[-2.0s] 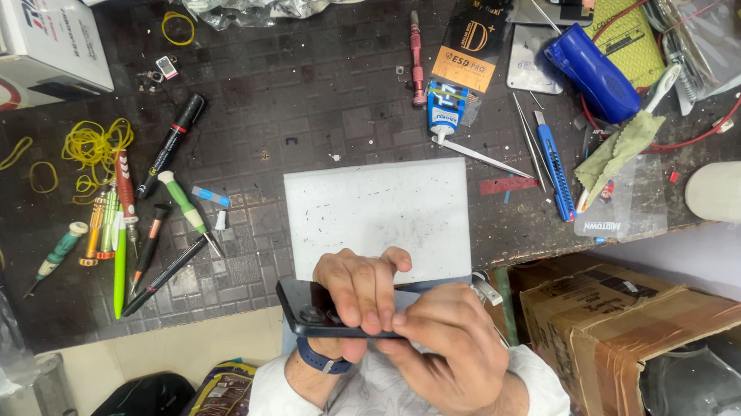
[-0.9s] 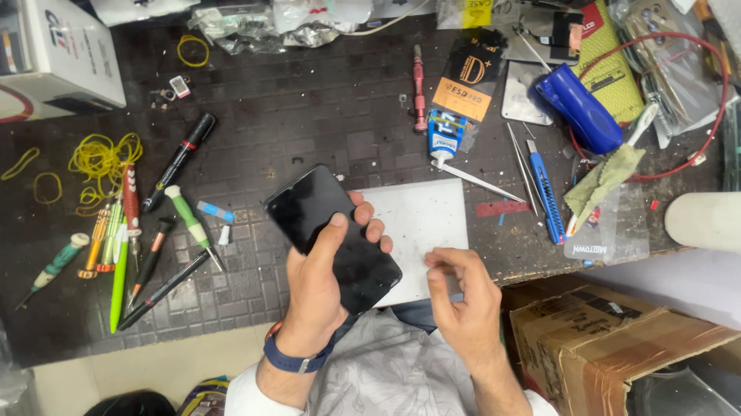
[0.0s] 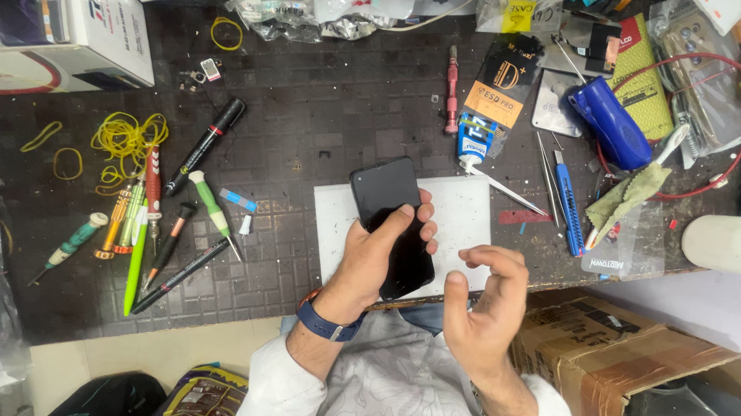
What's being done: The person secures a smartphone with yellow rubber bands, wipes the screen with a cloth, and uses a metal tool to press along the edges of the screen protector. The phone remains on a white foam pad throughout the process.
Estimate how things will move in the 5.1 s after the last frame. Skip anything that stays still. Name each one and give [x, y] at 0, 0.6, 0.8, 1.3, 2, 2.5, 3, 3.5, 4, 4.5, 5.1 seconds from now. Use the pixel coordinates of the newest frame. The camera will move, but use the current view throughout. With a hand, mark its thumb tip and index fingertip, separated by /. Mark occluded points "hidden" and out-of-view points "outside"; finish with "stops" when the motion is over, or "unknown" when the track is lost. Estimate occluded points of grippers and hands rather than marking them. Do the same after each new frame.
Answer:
dark blue smartphone: [393, 229] [390, 205] [386, 193] [391, 208] [399, 275] [404, 240] [395, 222] [397, 221] [387, 223] [385, 234] [355, 234]
yellow rubber band: [68, 164] [68, 164] hidden hidden hidden [373, 183] [395, 199] [490, 258] [476, 245] [477, 261] [447, 261]
left hand: [410, 206]/[428, 198] [405, 206]/[422, 198] [410, 199]/[428, 191] [408, 200]/[426, 190] [401, 208]/[410, 185] [430, 220]/[437, 224] [407, 205]/[429, 195] [403, 211]/[429, 194] [378, 184]/[417, 193] [373, 185]/[402, 180] [345, 209]/[373, 194]
right hand: [454, 267]/[477, 249] [147, 196]/[142, 193] [67, 169]/[72, 174] [47, 178]/[49, 175] [305, 149]/[313, 130] [376, 177]/[379, 168] [461, 240]/[464, 232] [678, 364]/[644, 346] [658, 315]/[625, 321] [639, 313]/[607, 316] [580, 311]/[562, 300]

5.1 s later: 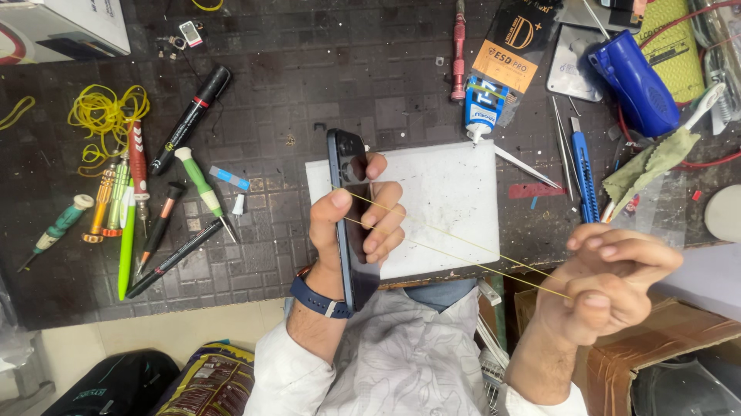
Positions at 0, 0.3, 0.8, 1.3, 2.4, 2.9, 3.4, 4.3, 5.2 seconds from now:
dark blue smartphone: [353, 220] [347, 217] [342, 217] [334, 224] [336, 232] [391, 223] [389, 210] [401, 229] [351, 217]
yellow rubber band: [452, 245] [404, 243] [360, 236] [360, 248] [347, 249] [394, 249] [412, 243] [404, 241] [353, 245]
left hand: [341, 193]/[372, 175] [322, 188]/[366, 174] [302, 187]/[361, 173] [292, 204]/[347, 174] [283, 222]/[353, 193] [340, 199]/[434, 155] [341, 161]/[419, 148] [369, 164]/[409, 160] [317, 186]/[389, 163]
right hand: [595, 302]/[574, 286] [468, 306]/[486, 292] [386, 284]/[424, 297] [387, 287]/[426, 302] [365, 311]/[404, 299] [408, 307]/[450, 304] [476, 317]/[512, 314] [400, 332]/[455, 279] [423, 299]/[448, 294]

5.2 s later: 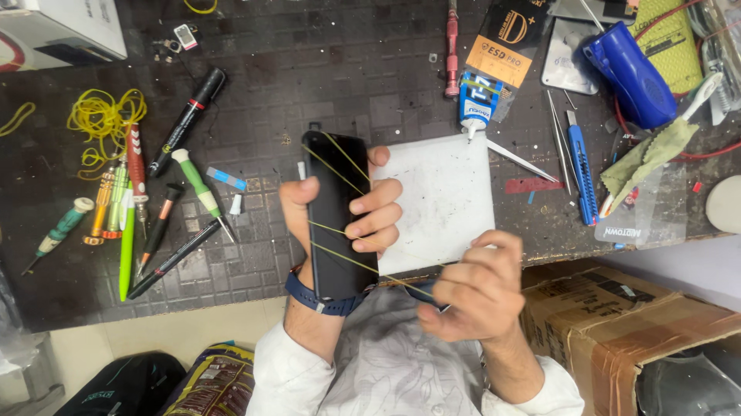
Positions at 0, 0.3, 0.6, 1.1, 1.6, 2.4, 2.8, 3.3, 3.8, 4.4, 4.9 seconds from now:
dark blue smartphone: [340, 216] [333, 218] [337, 220] [341, 225] [380, 241] [384, 203] [379, 185] [377, 181] [375, 199] [390, 215] [388, 216]
yellow rubber band: [345, 245] [338, 244] [340, 243] [342, 245] [379, 245] [370, 147] [375, 165] [373, 163] [374, 178] [390, 205] [389, 206]
left hand: [305, 186]/[377, 162] [289, 183]/[362, 171] [289, 184]/[377, 155] [293, 197]/[401, 141] [354, 228]/[431, 156] [385, 189]/[401, 189] [393, 187]/[422, 171] [368, 189]/[421, 182] [337, 166]/[415, 160] [339, 174]/[404, 174] [337, 167]/[402, 138]
right hand: [415, 297]/[440, 291] [396, 311]/[413, 300] [389, 311]/[395, 297] [397, 301]/[386, 292] [419, 288]/[409, 251] [343, 215]/[336, 176] [114, 164]/[90, 161] [104, 146]/[94, 138] outside [420, 139]/[426, 131] [418, 158]/[425, 154]

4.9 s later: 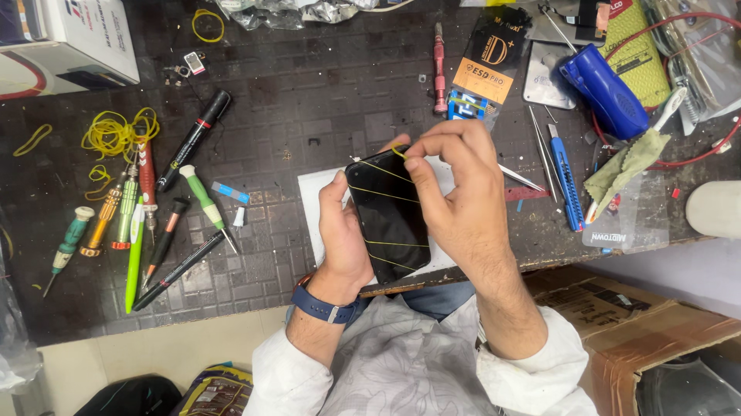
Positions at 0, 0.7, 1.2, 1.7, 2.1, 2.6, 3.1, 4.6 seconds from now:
dark blue smartphone: [388, 217] [378, 211] [374, 209] [379, 213] [395, 207] [375, 208] [363, 209] [385, 210]
yellow rubber band: [388, 208] [376, 204] [372, 204] [379, 211] [379, 213] [379, 215] [361, 210] hidden
yellow rubber band: [398, 151] [363, 244] [365, 266] [367, 283] [394, 291] [402, 280] [387, 256] [427, 223]
left hand: [340, 172]/[398, 145] [322, 169]/[395, 163] [312, 168]/[391, 142] [317, 185]/[376, 163] [349, 190]/[363, 175] [346, 174]/[338, 181] [325, 177]/[301, 153] [374, 199]/[352, 166]
right hand: [414, 161]/[420, 157] [344, 360]/[352, 342] unknown

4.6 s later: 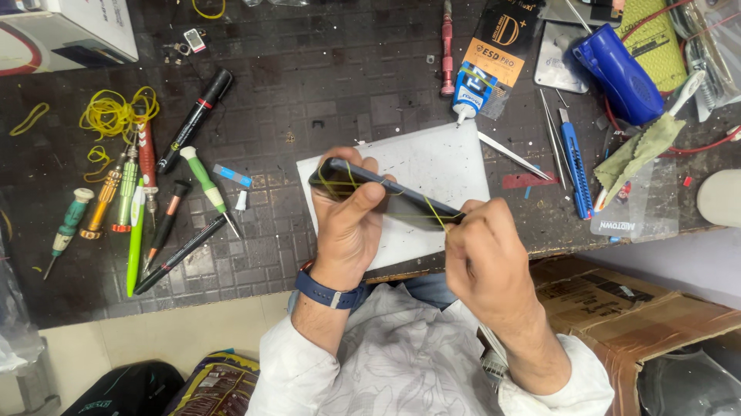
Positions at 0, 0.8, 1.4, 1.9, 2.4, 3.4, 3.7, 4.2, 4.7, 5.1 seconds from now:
dark blue smartphone: [388, 196] [375, 195] [362, 195] [360, 195] [376, 200] [414, 226] [413, 227] [418, 218] [417, 232] [425, 250]
yellow rubber band: hidden [375, 201] [365, 207] [364, 207] [375, 205] hidden hidden [421, 223] [423, 236] [431, 250]
yellow rubber band: [431, 210] [396, 199] [384, 204] [382, 204] [380, 202] [409, 210] [408, 213] [421, 208] [423, 220] [434, 246]
left hand: [377, 185]/[354, 151] [373, 185]/[368, 141] [349, 179]/[345, 141] [345, 180]/[340, 141] [302, 168]/[373, 134] [393, 207]/[392, 170] [393, 209]/[391, 171] [406, 200]/[411, 155] [396, 220]/[433, 162] [421, 256]/[415, 154]
right hand: [445, 232]/[454, 242] [437, 268]/[441, 264] [387, 304]/[390, 263] [383, 312]/[385, 262] [418, 297]/[420, 282] [448, 282]/[448, 241] [446, 281]/[447, 239] [474, 261]/[442, 237] [464, 267]/[423, 244] [465, 273]/[422, 265]

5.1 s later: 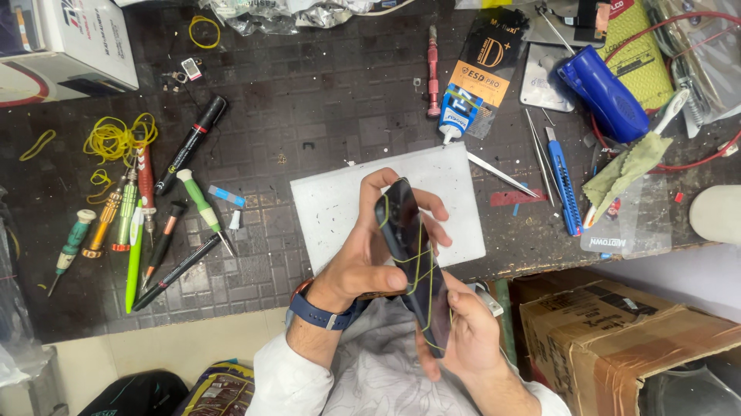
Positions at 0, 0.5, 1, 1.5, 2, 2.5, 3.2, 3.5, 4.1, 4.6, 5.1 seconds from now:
dark blue smartphone: [413, 266] [418, 255] [390, 235] [383, 227] stops
yellow rubber band: [417, 268] hidden hidden hidden [386, 224] stops
yellow rubber band: [419, 263] [430, 264] [388, 223] [424, 227] [399, 220] stops
blue and white glue tube: [457, 114] [457, 114] [457, 114] [457, 114] [457, 114] [457, 114] [456, 114] [484, 159] [379, 308] [411, 341] [391, 304]
small white cap: [235, 221] [235, 221] [235, 221] [235, 221] [234, 223] [234, 225] [251, 241] [306, 266] [385, 248] [451, 283] [448, 336]
left hand: [402, 276]/[401, 173] [423, 270]/[406, 167] [416, 294]/[384, 157] [398, 261]/[439, 188] [316, 241]/[293, 205] [239, 234]/[227, 227] [256, 252]/[257, 241] [303, 271]/[326, 277] [377, 253]/[405, 252] [417, 280]/[444, 278] [377, 243]/[391, 272]
right hand: [455, 289]/[413, 280] [463, 284]/[407, 286] [480, 285]/[455, 240] [475, 273]/[456, 238] [462, 273]/[456, 236] [482, 216]/[487, 186] [452, 144]/[448, 118] [482, 187]/[500, 162] [433, 313]/[424, 270] [453, 289]/[449, 275] [458, 341]/[462, 321]

